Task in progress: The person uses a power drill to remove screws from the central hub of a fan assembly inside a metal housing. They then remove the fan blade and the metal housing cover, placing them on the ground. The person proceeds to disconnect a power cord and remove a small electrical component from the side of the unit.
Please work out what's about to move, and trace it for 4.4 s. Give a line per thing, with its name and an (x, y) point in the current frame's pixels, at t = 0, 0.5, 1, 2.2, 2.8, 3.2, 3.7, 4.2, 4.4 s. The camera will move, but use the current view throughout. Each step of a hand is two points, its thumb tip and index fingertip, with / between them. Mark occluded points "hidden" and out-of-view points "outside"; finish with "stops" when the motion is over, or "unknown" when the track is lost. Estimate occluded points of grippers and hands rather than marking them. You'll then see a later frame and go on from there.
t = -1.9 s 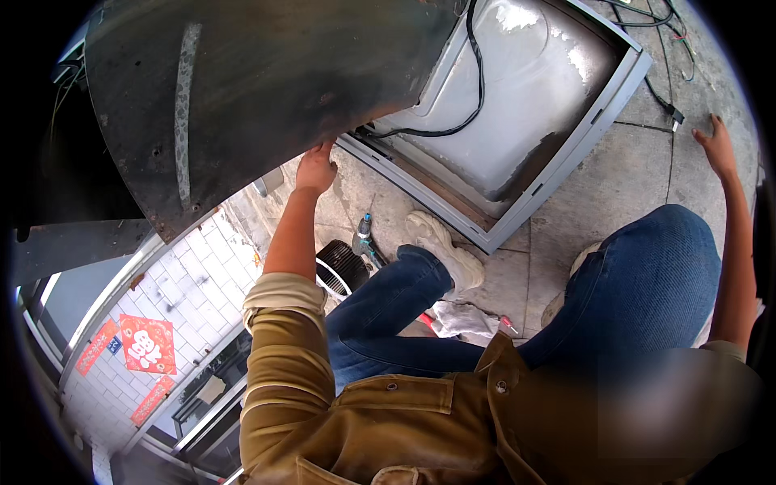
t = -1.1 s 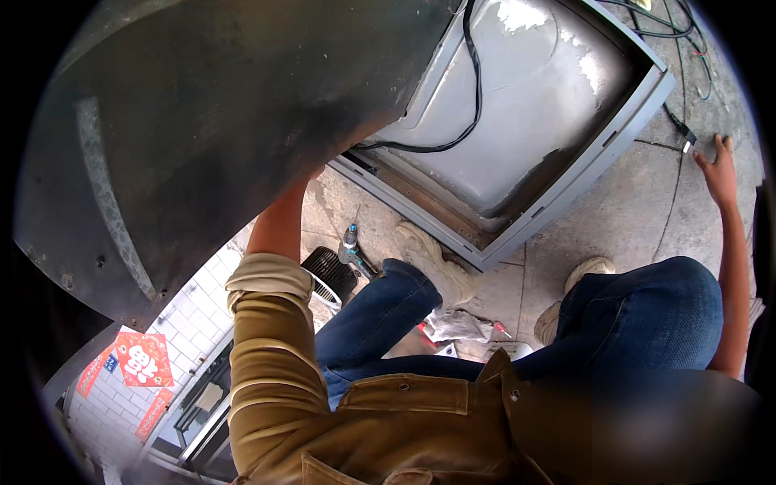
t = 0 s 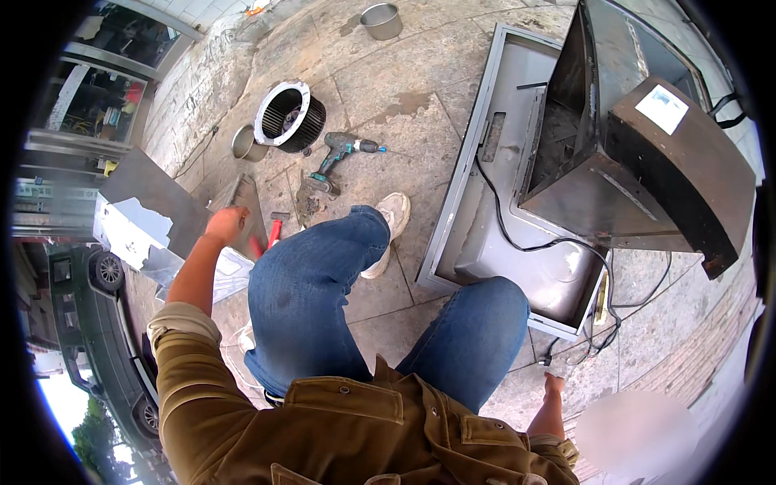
small red-handled screwdriver: (328, 318) (328, 318) (328, 318) (328, 318) (335, 302) (353, 219) (404, 219) (402, 224) (401, 226)
left hand: (239, 224)/(243, 220) (255, 311)/(259, 304) (250, 233)/(254, 226) (284, 285)/(285, 282) (334, 306)/(333, 300) (356, 228)/(355, 218) (323, 235)/(317, 225) (316, 234)/(313, 228) (315, 236)/(313, 230)
right hand: (545, 373)/(553, 376) (592, 291)/(591, 293) (422, 227)/(426, 216) (436, 220)/(433, 213) (418, 232)/(415, 226) (359, 215)/(360, 213) (409, 212)/(411, 211) unknown

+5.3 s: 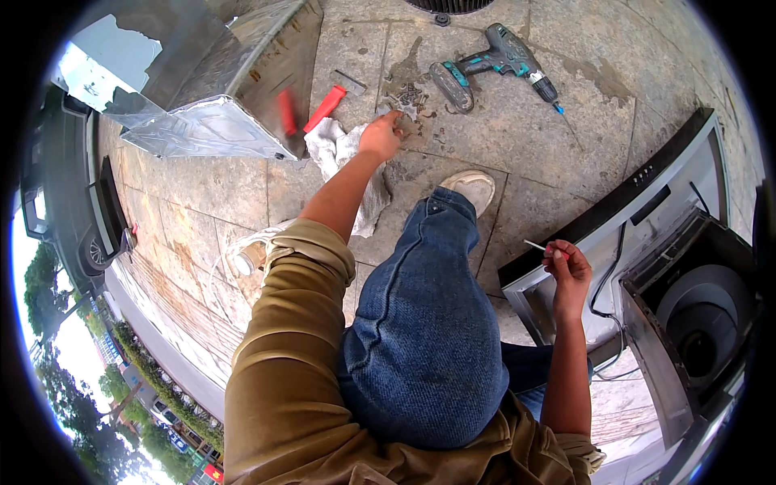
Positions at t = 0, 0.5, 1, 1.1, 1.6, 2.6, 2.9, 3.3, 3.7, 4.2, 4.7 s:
left hand: (397, 131)/(397, 117) (392, 132)/(394, 124) (407, 142)/(411, 134) (410, 142)/(414, 133) (415, 138)/(420, 123) (390, 117)/(396, 107) (386, 111)/(391, 103) (396, 112)/(400, 103) (386, 111)/(388, 102) (379, 100)/(377, 87) (391, 104)/(393, 91)

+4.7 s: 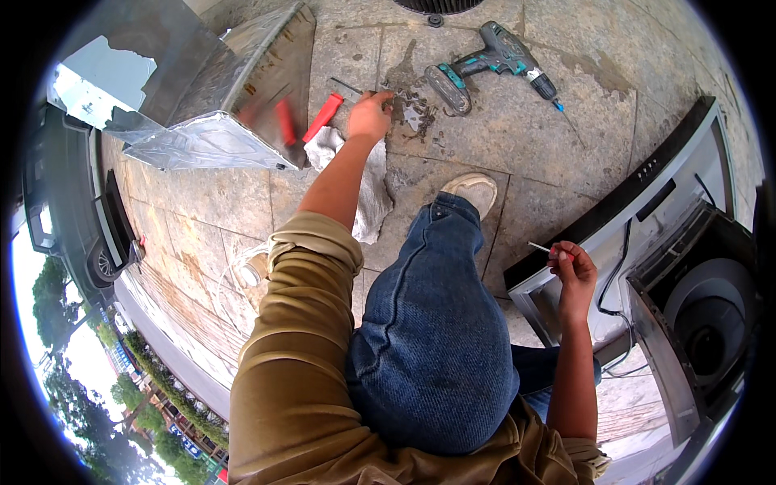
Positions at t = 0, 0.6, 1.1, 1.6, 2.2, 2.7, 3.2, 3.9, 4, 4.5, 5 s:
small red-handled screwdriver: (549, 252) (550, 254) (554, 256) (548, 251) (551, 253) (552, 254) (550, 252) (548, 251) (548, 251) (561, 240) (600, 251)
small dark screw: hidden hidden hidden hidden hidden hidden hidden hidden hidden (461, 128) (577, 213)
left hand: (389, 109)/(390, 96) (397, 103)/(401, 94) (414, 90)/(405, 89) (468, 150)/(471, 148) (408, 149)/(408, 142) (384, 126)/(380, 118) (423, 147)/(431, 139) (432, 138)/(431, 134) (433, 137)/(432, 134) (467, 134)/(469, 131) (576, 198)/(581, 199)

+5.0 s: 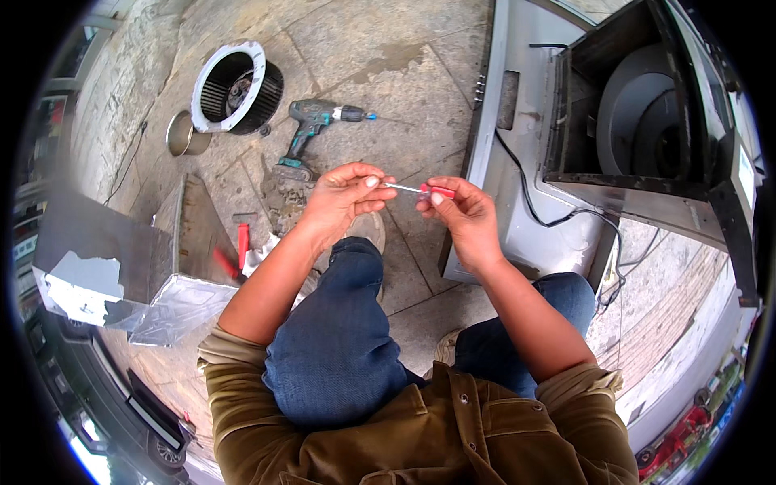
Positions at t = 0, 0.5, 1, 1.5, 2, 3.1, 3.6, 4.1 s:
small red-handled screwdriver: (424, 190) (497, 186) (585, 211) (571, 242) (548, 237) (528, 153) (514, 164) hidden
small dark screw: (383, 184) (446, 157) (590, 183) (565, 214) (534, 211) (510, 139) (495, 145) hidden
left hand: (370, 177)/(379, 174) (441, 152)/(445, 145) (607, 176)/(596, 97) unknown
right hand: (431, 194)/(425, 184) (504, 196)/(503, 177) (598, 220)/(587, 205) (583, 248)/(575, 236) (562, 246)/(554, 233) (541, 156)/(538, 160) (524, 167)/(523, 170) (525, 164)/(522, 162)

